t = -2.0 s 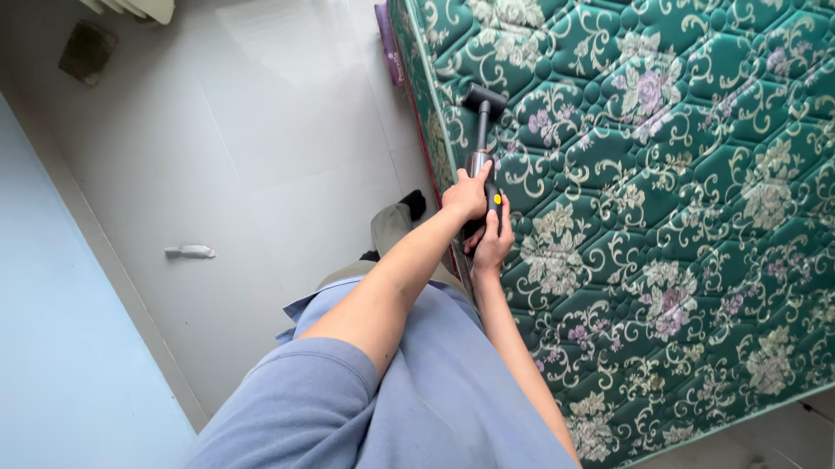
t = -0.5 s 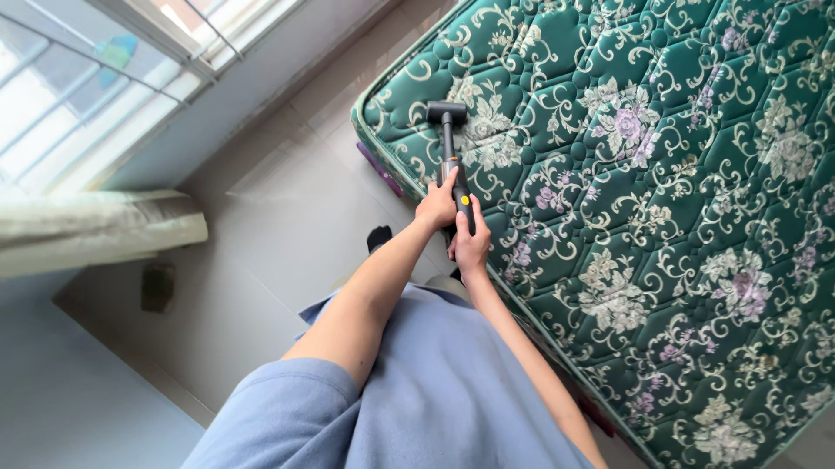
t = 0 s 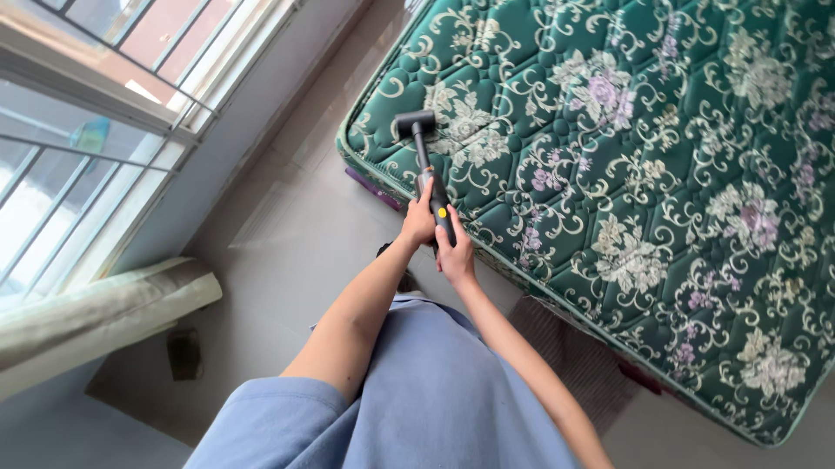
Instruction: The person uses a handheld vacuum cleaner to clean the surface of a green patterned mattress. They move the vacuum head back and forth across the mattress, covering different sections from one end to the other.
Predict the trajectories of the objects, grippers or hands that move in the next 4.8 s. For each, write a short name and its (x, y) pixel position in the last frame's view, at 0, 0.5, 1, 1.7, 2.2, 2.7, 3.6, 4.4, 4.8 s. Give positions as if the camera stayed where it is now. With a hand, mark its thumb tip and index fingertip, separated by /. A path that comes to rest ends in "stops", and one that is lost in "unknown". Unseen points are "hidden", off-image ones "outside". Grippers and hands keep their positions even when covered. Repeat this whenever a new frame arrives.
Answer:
black handheld vacuum cleaner: (432, 184) (419, 251) (387, 250) (364, 169) (375, 216) (402, 173) (389, 172) (354, 189) (346, 185)
left hand: (443, 210)/(429, 176) (429, 277)/(426, 236) (397, 275)/(393, 235) (364, 208)/(376, 166) (359, 254)/(378, 215) (382, 207)/(402, 174) (375, 206)/(393, 173) (346, 225)/(364, 192) (337, 220)/(356, 186)
right hand: (439, 229)/(448, 206) (421, 300)/(433, 281) (384, 300)/(397, 280) (345, 204)/(364, 195) (344, 258)/(366, 250) (371, 206)/(390, 202) (364, 205)/(383, 201) (320, 224)/(343, 220) (311, 221)/(336, 216)

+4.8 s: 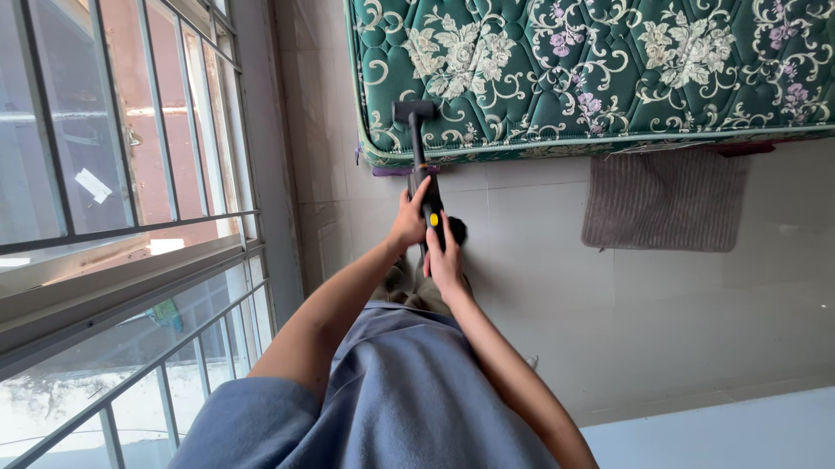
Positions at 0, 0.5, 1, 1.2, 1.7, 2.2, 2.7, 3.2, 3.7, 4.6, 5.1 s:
black handheld vacuum cleaner: (424, 181) (415, 188) (404, 195) (402, 214) (387, 143) (419, 219) (412, 154) (435, 218) (433, 158) (448, 160) (475, 213)
left hand: (432, 215)/(427, 176) (428, 218)/(418, 181) (419, 226)/(408, 189) (419, 246)/(407, 206) (400, 173)/(392, 136) (436, 252)/(425, 213) (427, 183)/(414, 147) (450, 256)/(440, 213) (444, 192)/(436, 153) (454, 196)/(449, 157) (481, 249)/(475, 207)
right hand: (430, 231)/(440, 211) (424, 234)/(432, 215) (414, 244)/(424, 222) (414, 262)/(424, 238) (386, 190)/(404, 165) (419, 287)/(437, 245) (413, 215)/(432, 180) (440, 277)/(459, 247) (432, 212)/(452, 182) (450, 215)/(469, 186) (485, 271)/(502, 242)

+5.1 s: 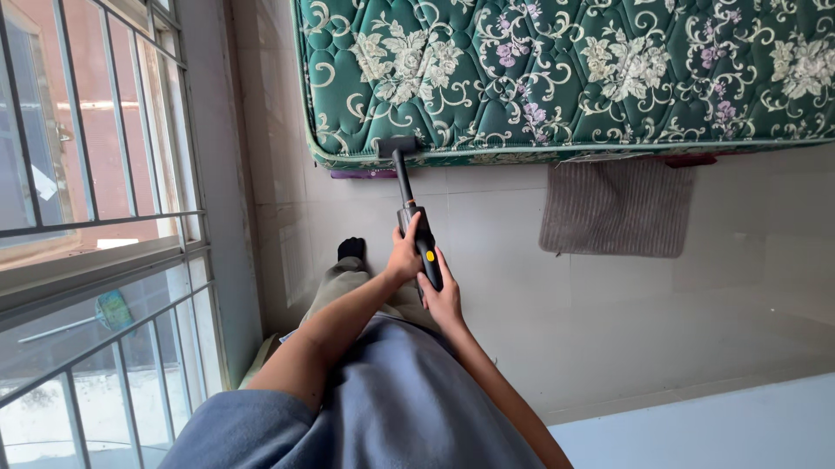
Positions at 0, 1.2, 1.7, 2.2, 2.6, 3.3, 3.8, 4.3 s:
black handheld vacuum cleaner: (414, 218) (445, 217) (439, 202) (437, 181) (451, 209) (462, 216) (463, 154) (471, 212)
left hand: (423, 253)/(416, 212) (458, 247)/(446, 209) (446, 234)/(440, 195) (441, 212)/(436, 172) (454, 243)/(451, 203) (468, 249)/(462, 210) (461, 192)/(460, 152) (474, 247)/(471, 207)
right hand: (419, 275)/(437, 247) (455, 269)/(468, 241) (451, 254)/(464, 228) (444, 231)/(457, 208) (461, 261)/(473, 237) (468, 271)/(482, 247) (466, 204)/(479, 185) (477, 266)/(489, 243)

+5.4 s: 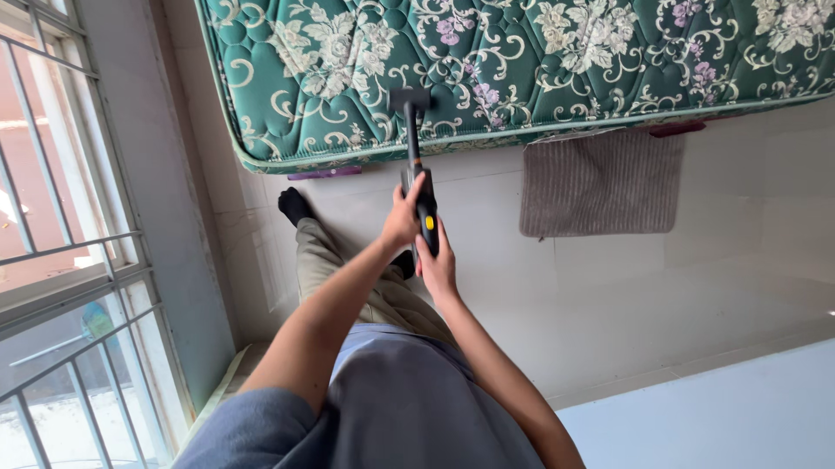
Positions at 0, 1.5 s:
black handheld vacuum cleaner: (419, 182) (443, 143)
left hand: (417, 217)/(422, 173) (443, 185)/(451, 140)
right hand: (417, 238)/(435, 214) (442, 189)/(460, 173)

